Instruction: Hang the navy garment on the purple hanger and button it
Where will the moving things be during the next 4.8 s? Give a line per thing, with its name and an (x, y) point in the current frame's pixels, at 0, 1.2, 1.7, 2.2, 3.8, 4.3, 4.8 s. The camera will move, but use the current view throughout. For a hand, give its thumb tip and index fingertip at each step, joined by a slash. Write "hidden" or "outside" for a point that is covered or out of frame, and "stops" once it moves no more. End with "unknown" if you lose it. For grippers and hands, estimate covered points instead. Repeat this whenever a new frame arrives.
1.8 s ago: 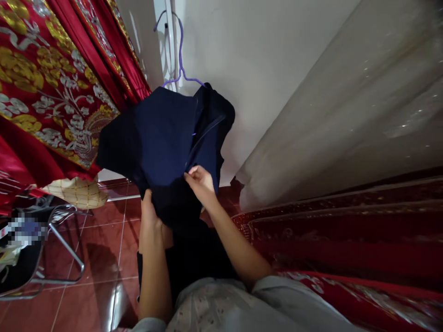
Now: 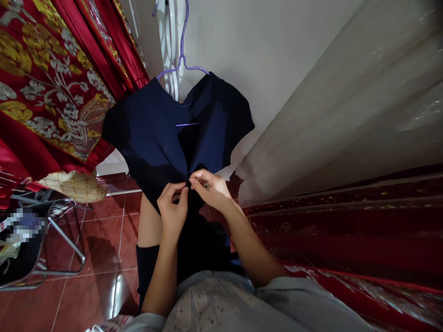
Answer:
navy garment: (179, 155) (188, 156) (186, 153) (184, 182) (206, 153) (205, 144) (221, 128)
purple wire hanger: (183, 65) (183, 65) (183, 65) (183, 65) (176, 61) (184, 57) (195, 6)
left hand: (187, 187)/(188, 185) (189, 91)/(183, 99) (137, 153)/(142, 158) (172, 149)/(186, 149) (133, 89)/(130, 95) (135, 92)/(130, 88) (142, 61)/(163, 48)
right hand: (190, 180)/(190, 183) (187, 116)/(195, 125) (190, 164)/(191, 166) (179, 159)/(179, 163) (269, 88)/(266, 99) unknown

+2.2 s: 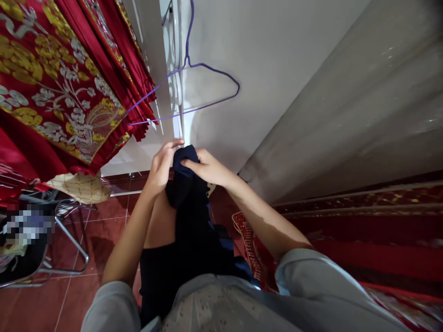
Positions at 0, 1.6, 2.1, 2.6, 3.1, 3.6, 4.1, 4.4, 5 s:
navy garment: (187, 184) (208, 155) (208, 146) (223, 133) (165, 192) (187, 146) (190, 160) (187, 152) (185, 155)
purple wire hanger: (187, 65) (180, 66) (188, 62) (205, 9) (129, 153) (156, 105) (178, 67) (177, 72) (177, 72)
left hand: (175, 152)/(189, 152) (137, 94)/(134, 99) (139, 96)/(135, 93) (147, 68)/(167, 56) (141, 160)/(148, 157) (140, 126)/(145, 108) (176, 162)/(181, 155) (175, 169)/(178, 172) (184, 190)/(187, 192)
right hand: (182, 161)/(182, 165) (272, 92)/(270, 102) unknown

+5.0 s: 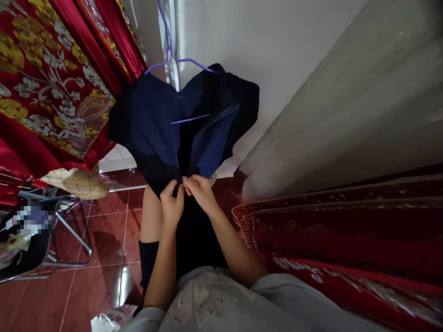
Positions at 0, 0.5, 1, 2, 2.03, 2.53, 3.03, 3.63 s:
navy garment: (183, 149) (184, 151) (182, 143) (186, 153) (185, 153) (182, 157) (191, 145) (193, 171)
left hand: (182, 185)/(185, 188) (184, 185)/(185, 188) (194, 185)/(194, 191) (180, 97)/(179, 111) (180, 97)/(179, 111) (131, 61)/(141, 79) (136, 145)/(135, 154) (182, 157)/(177, 168)
right hand: (181, 179)/(185, 188) (188, 180)/(187, 180) (195, 91)/(192, 95) (190, 106)/(182, 103) (189, 106)/(182, 104) (174, 133)/(171, 134) (175, 164)/(174, 163) (183, 126)/(187, 127)

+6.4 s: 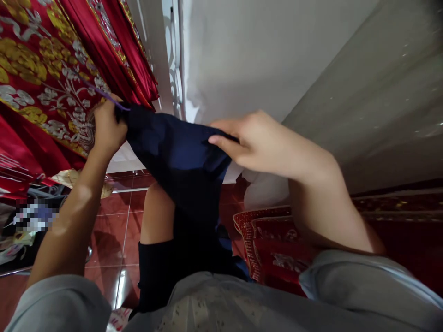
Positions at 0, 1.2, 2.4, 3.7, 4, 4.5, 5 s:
navy garment: (188, 168) (184, 142) (177, 148) (182, 146) (190, 159) (185, 157) (184, 152)
purple wire hanger: (114, 101) (200, 19) (188, 68) stops
left hand: (133, 114)/(127, 110) (135, 150)/(146, 143) (184, 174)/(179, 175) (189, 179)/(188, 178) (184, 116)/(184, 101) (185, 112)/(177, 112) (131, 140)/(132, 150)
right hand: (208, 141)/(216, 149) (284, 62)/(269, 75) (193, 180)/(193, 188) (209, 52)/(197, 90) (187, 94)/(191, 114) (182, 106)/(188, 121) (195, 155)/(199, 162)

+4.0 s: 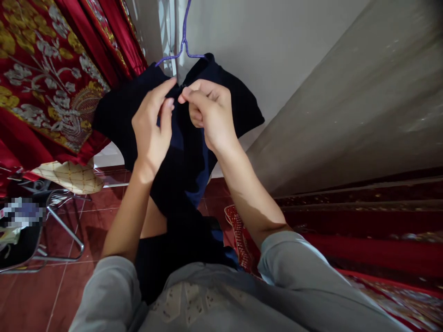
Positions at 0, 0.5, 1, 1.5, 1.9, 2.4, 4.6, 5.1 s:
navy garment: (183, 152) (179, 150) (177, 146) (184, 180) (189, 164) (191, 156) (156, 179) (174, 130)
purple wire hanger: (184, 51) (184, 51) (184, 51) (184, 51) (184, 51) (197, 41) (108, 128) outside
left hand: (178, 105)/(178, 89) (178, 101)/(170, 101) (121, 131)/(122, 143) (186, 137)/(186, 136) (169, 172)/(160, 177) (141, 130)/(138, 140) unknown
right hand: (181, 81)/(185, 104) (176, 95)/(182, 112) (189, 148)/(193, 156) (173, 162)/(172, 164) (195, 111)/(195, 110) (223, 109)/(238, 115) (197, 128)/(190, 131) (268, 57)/(250, 55)

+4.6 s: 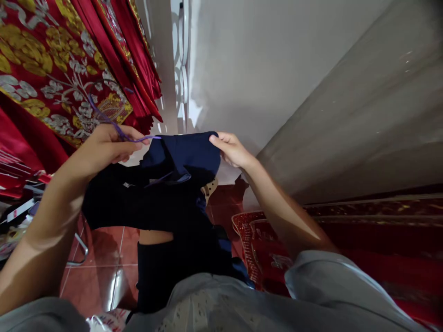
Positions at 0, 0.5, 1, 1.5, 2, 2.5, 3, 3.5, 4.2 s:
navy garment: (166, 184) (185, 138) (187, 152) (187, 153) (188, 151) (181, 146) (188, 156) (194, 147) (191, 188)
purple wire hanger: (125, 135) (180, 14) (181, 67) stops
right hand: (209, 136)/(201, 138) (281, 71)/(262, 69) (257, 125)/(262, 119) (190, 183)/(190, 183) (194, 174)/(192, 180) (202, 97)/(200, 106) (189, 119)/(194, 131) (191, 172)/(190, 177) (189, 168)/(195, 171)

